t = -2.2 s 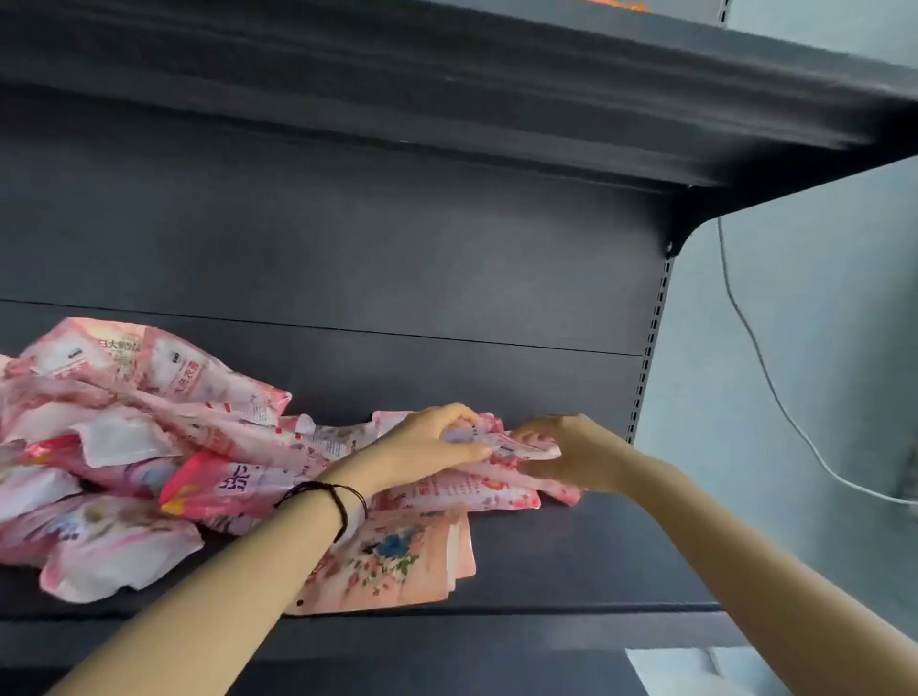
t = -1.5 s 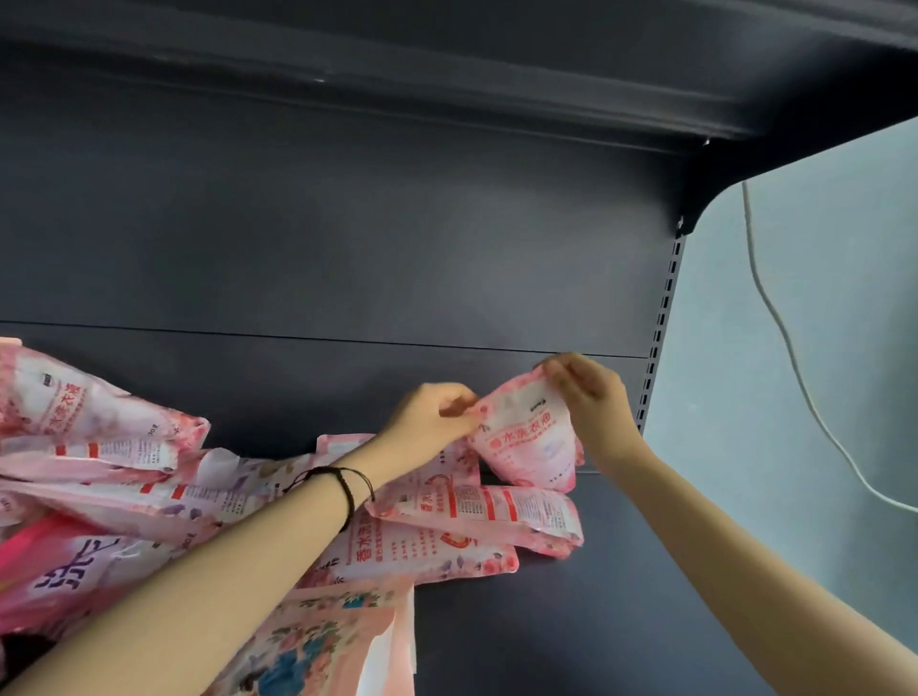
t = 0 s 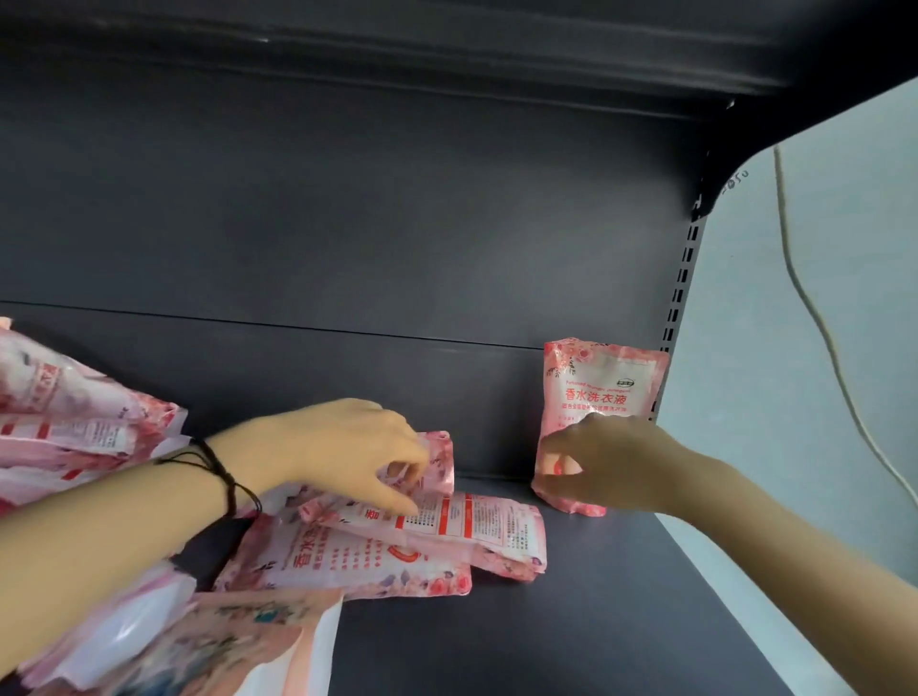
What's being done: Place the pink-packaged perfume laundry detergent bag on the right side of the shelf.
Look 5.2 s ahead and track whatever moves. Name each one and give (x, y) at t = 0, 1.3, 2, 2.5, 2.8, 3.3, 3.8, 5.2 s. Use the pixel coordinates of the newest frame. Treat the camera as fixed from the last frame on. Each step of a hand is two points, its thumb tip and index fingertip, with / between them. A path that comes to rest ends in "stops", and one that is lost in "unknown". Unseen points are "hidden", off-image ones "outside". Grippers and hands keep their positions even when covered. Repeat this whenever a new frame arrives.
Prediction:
pale pink perfume detergent pouch: (445, 527) (524, 458) (609, 452) stops
pale pink perfume detergent pouch: (349, 560) (349, 560) (349, 560) (349, 560) (349, 560) (349, 560) (369, 560) (503, 537)
left hand: (424, 513)/(408, 482) (491, 439)/(491, 409) (581, 439)/(572, 417) (451, 503)/(422, 491) (274, 545)/(256, 511) (235, 555)/(225, 538) (257, 540)/(254, 513) (481, 528)/(429, 418)
right hand: (530, 480)/(545, 474) (547, 427)/(545, 426) (636, 433)/(625, 424) (588, 520)/(613, 515) (437, 536)/(472, 519) (288, 503)/(308, 491) (337, 476)/(339, 495) (562, 523)/(597, 439)

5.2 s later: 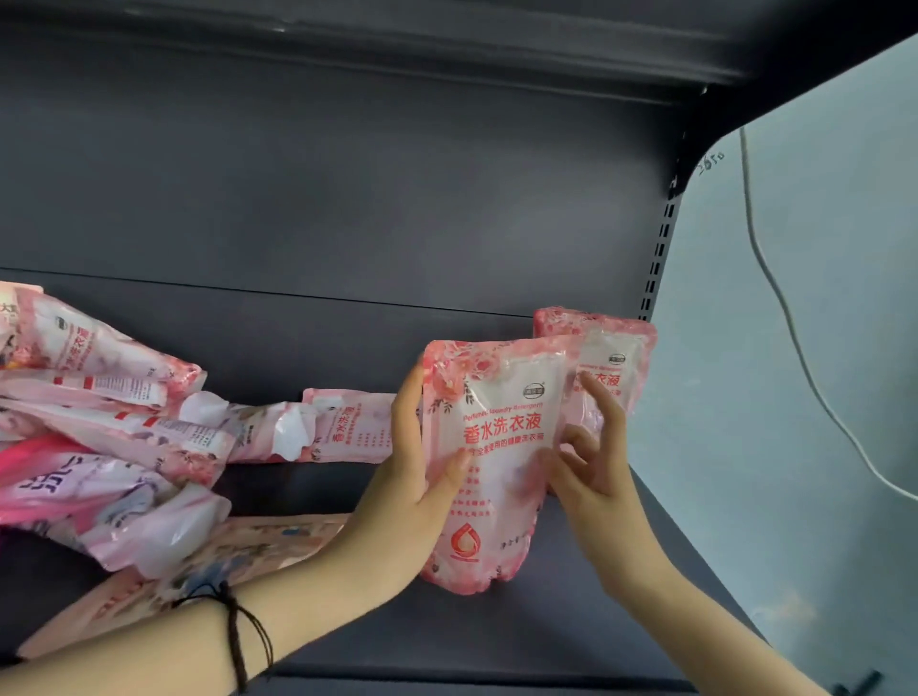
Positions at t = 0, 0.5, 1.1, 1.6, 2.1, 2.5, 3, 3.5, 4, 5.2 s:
pale pink perfume detergent pouch: (492, 459) (593, 426) (608, 428) stops
pale pink perfume detergent pouch: (359, 426) (359, 426) (359, 426) (359, 426) (359, 426) (379, 434) (381, 432) (391, 440) (394, 414) (414, 410)
left hand: (474, 447)/(432, 353) (576, 400)/(548, 331) (567, 436)/(568, 394) (342, 427)/(320, 405) (312, 383)/(295, 378) (321, 399)/(282, 407) (321, 388)/(312, 400) (332, 408)/(327, 407) (358, 357)/(362, 341) (377, 370)/(389, 372)
right hand: (542, 454)/(571, 381) (636, 425)/(655, 365) (651, 447)/(654, 440) (457, 430)/(471, 413) (347, 382)/(358, 374) (354, 392)/(352, 393) (385, 378)/(369, 381) (389, 399)/(402, 406) (388, 360)/(395, 377) (476, 383)/(465, 412)

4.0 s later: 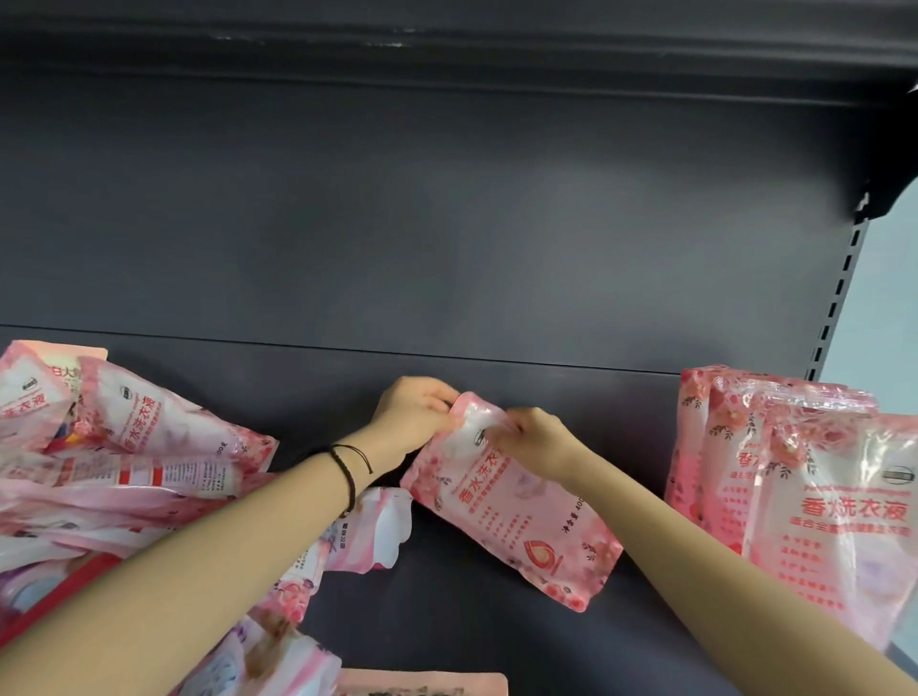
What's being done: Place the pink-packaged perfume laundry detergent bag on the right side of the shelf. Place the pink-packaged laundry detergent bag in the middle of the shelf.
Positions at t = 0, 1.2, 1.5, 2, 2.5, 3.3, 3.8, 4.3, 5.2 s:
pale pink perfume detergent pouch: (512, 502) (563, 514) (611, 536) (873, 615) (888, 613) (902, 606) stops
hot pink detergent pouch with purple lettering: (366, 531) (366, 531) (366, 531) (366, 531) (366, 531) (366, 531) (366, 531) (361, 538) (446, 545)
left hand: (458, 426)/(465, 408) (503, 456)/(520, 459) (544, 475)/(562, 473) (796, 550)/(808, 545) outside/(839, 654) outside (345, 647)/(343, 609) (350, 534)/(348, 516) (408, 524)/(390, 499)
right hand: (491, 427)/(504, 450) (641, 478)/(623, 514) (701, 502)/(674, 542) outside outside/(916, 648) outside (365, 618)/(393, 603) (344, 508)/(394, 521) (452, 490)/(496, 515)

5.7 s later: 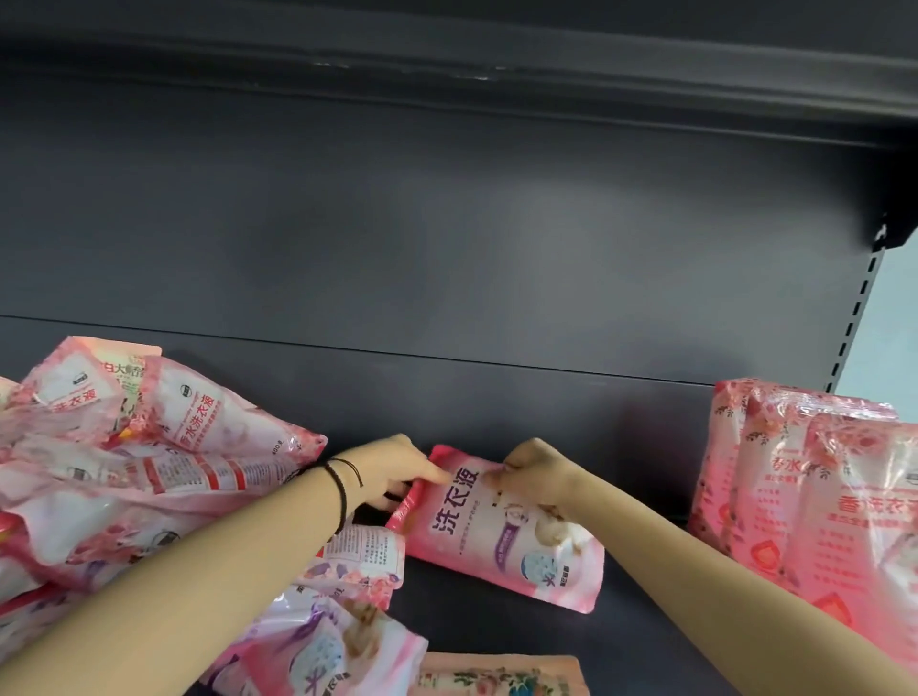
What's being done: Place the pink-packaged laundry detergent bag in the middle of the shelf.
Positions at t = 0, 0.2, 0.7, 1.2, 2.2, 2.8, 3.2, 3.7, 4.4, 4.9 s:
hot pink detergent pouch with purple lettering: (502, 528) (502, 482) (558, 473) (578, 457) (579, 391) stops
pale pink perfume detergent pouch: (351, 563) (351, 563) (351, 563) (351, 563) (351, 563) (200, 524) (266, 524) (448, 491) (597, 482) (603, 483)
left hand: (455, 484)/(440, 481) (472, 424)/(467, 418) (532, 400)/(477, 332) (571, 505)/(532, 466) (378, 511)/(354, 493) (140, 544)/(151, 526) (222, 434)/(217, 425) (384, 424)/(402, 434) (556, 466)/(557, 458) (561, 479)/(552, 486)
right hand: (490, 476)/(507, 492) (509, 439)/(518, 460) (590, 452)/(590, 452) (593, 501)/(602, 459) (508, 522)/(521, 496) (140, 589)/(185, 508) (282, 455)/(266, 501) (508, 423)/(502, 437) (621, 488)/(628, 471) (638, 501)/(647, 518)

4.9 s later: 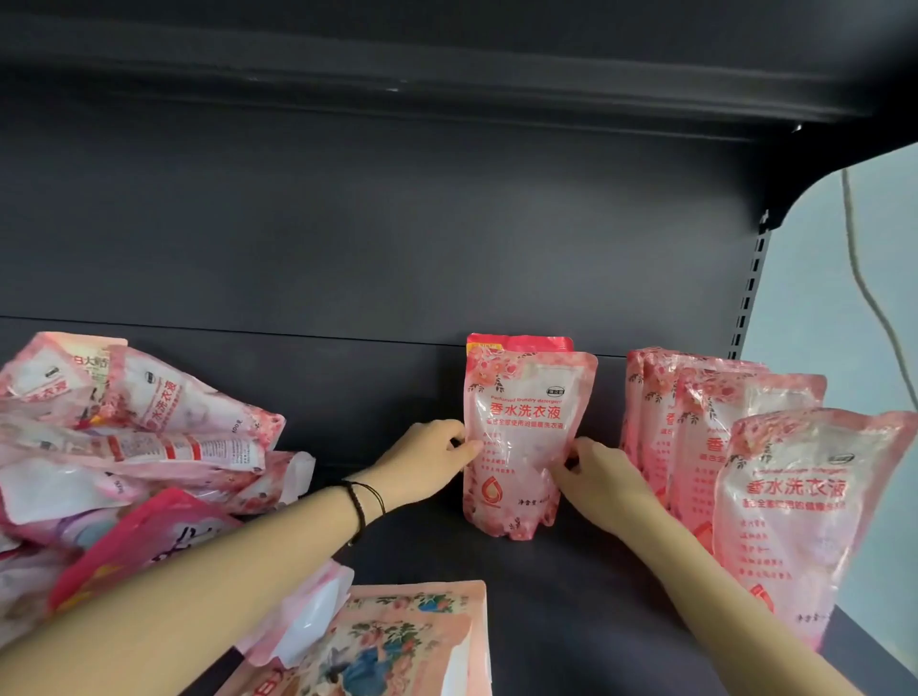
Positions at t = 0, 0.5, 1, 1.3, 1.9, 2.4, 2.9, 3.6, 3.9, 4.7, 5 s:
pale pink perfume detergent pouch: (165, 453) (165, 453) (165, 453) (126, 443) (183, 412) (263, 348) (501, 457) (533, 484) (535, 471) (493, 450) (493, 450)
left hand: (482, 438)/(478, 447) (338, 455)/(317, 433) outside/(6, 435) (14, 432)/(27, 428) (125, 382)/(109, 340) (196, 245)/(188, 237) (469, 378)/(457, 351) (501, 509)/(473, 391) (506, 501)/(478, 391) (120, 479)/(141, 451) (23, 427)/(31, 414)
right hand: (553, 457)/(562, 472) (434, 456)/(480, 446) (137, 460)/(216, 414) (31, 467)/(97, 428) (149, 363)/(171, 391) (275, 316)/(266, 306) (533, 407)/(525, 424) (555, 530)/(573, 435) (550, 522)/(557, 432) (307, 478)/(336, 438) (165, 450)/(207, 421)

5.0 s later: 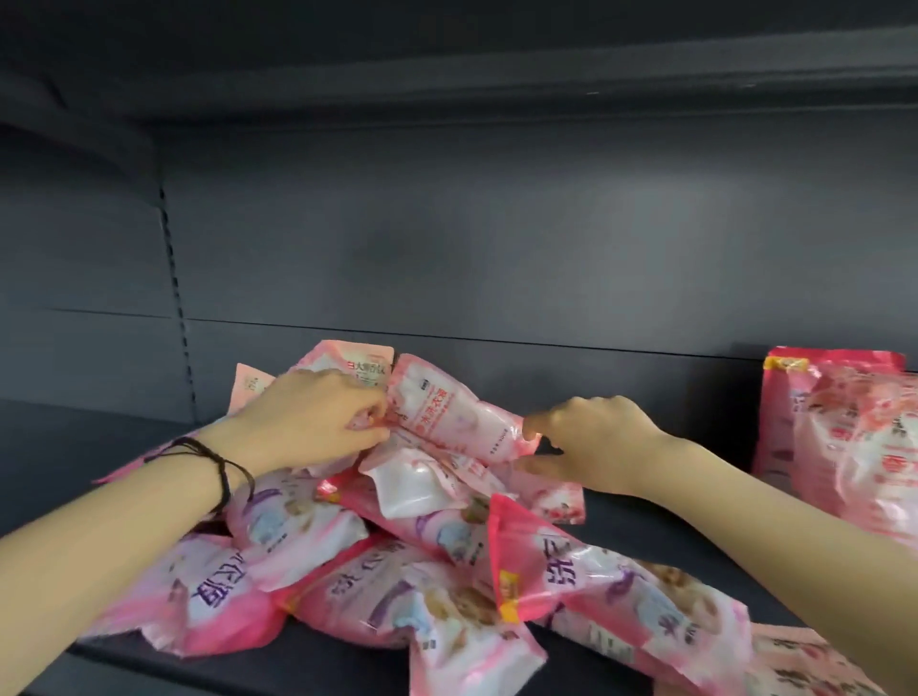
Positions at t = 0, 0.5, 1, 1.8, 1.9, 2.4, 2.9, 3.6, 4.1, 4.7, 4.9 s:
pale pink perfume detergent pouch: (456, 412) (456, 417) (472, 366) (641, 347) (721, 367) outside outside outside outside outside outside
left hand: (391, 430)/(379, 417) (409, 366)/(405, 371) (420, 332)/(409, 303) (579, 287)/(614, 298) (650, 299)/(690, 311) outside outside outside outside (803, 591)/(780, 538) (663, 531)/(613, 507)
right hand: (508, 459)/(519, 431) (426, 378)/(441, 361) (489, 319)/(478, 331) (707, 272)/(680, 277) (800, 283)/(769, 288) outside outside outside outside outside (866, 585)/(800, 532)

